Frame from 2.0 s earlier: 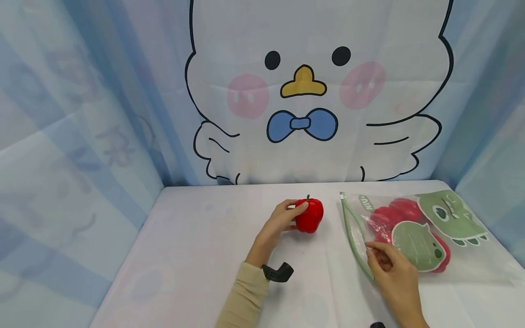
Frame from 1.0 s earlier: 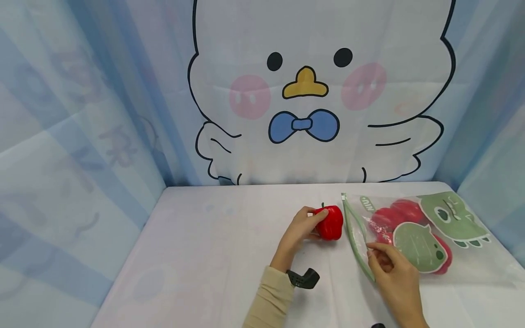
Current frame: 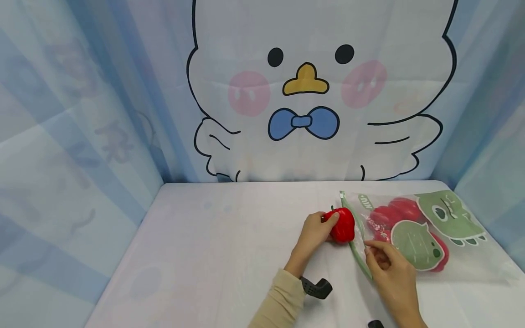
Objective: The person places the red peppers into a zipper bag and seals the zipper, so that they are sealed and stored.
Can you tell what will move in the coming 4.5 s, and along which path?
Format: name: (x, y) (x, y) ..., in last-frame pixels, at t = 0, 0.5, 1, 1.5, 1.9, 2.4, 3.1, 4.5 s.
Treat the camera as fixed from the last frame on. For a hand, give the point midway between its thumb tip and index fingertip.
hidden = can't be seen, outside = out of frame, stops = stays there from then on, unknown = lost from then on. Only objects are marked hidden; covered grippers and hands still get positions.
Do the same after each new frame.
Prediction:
red bell pepper: (341, 225) (349, 230) (357, 230) (360, 229) (364, 228) (368, 227) (378, 231) (388, 229)
left hand: (334, 216) (343, 223) (347, 223) (349, 226) (353, 226) (355, 228) (363, 233) (363, 242)

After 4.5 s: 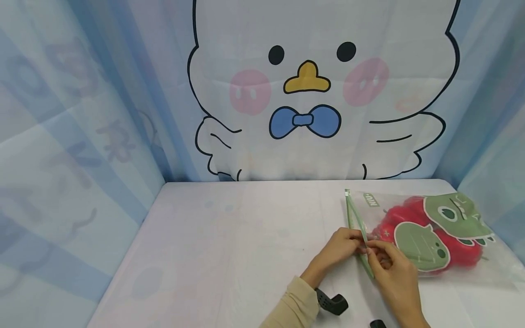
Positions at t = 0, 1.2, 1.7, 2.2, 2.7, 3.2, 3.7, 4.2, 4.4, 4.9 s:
left hand: (366, 242) (354, 225) (342, 201) (351, 200) (350, 199) (347, 197) stops
right hand: (368, 246) (366, 246) (365, 249) (363, 253) (358, 246) (355, 221) (353, 194) (346, 194) stops

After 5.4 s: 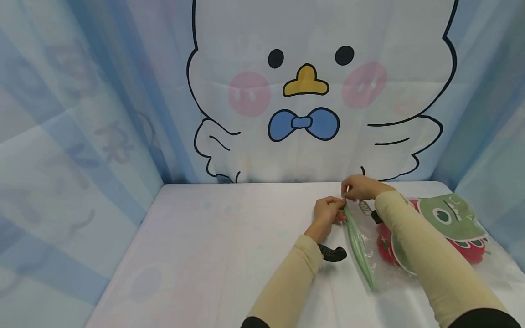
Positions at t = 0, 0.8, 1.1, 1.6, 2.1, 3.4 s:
left hand: (347, 201) (351, 210) (354, 214) (358, 223) (361, 235) (376, 273)
right hand: (345, 197) (348, 194) (350, 194) (351, 193) stops

